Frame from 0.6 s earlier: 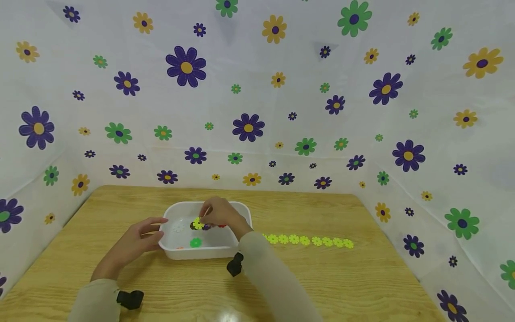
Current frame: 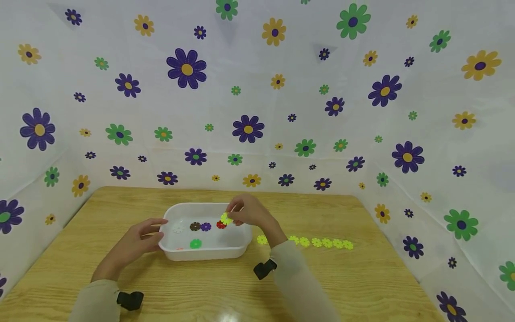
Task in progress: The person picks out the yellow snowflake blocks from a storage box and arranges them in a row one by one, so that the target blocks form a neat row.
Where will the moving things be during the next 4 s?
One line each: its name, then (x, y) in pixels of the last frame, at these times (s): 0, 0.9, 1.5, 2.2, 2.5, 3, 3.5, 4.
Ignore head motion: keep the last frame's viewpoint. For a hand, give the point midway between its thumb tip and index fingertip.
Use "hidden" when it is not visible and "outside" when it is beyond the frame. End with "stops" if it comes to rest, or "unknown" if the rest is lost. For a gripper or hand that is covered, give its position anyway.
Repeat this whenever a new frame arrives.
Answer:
yellow snowflake block: (226, 218) (284, 224) (327, 226) (349, 233) (354, 235) (358, 241) stops
right hand: (230, 214) (286, 218) (329, 221) (352, 227) (356, 230) (360, 236) stops

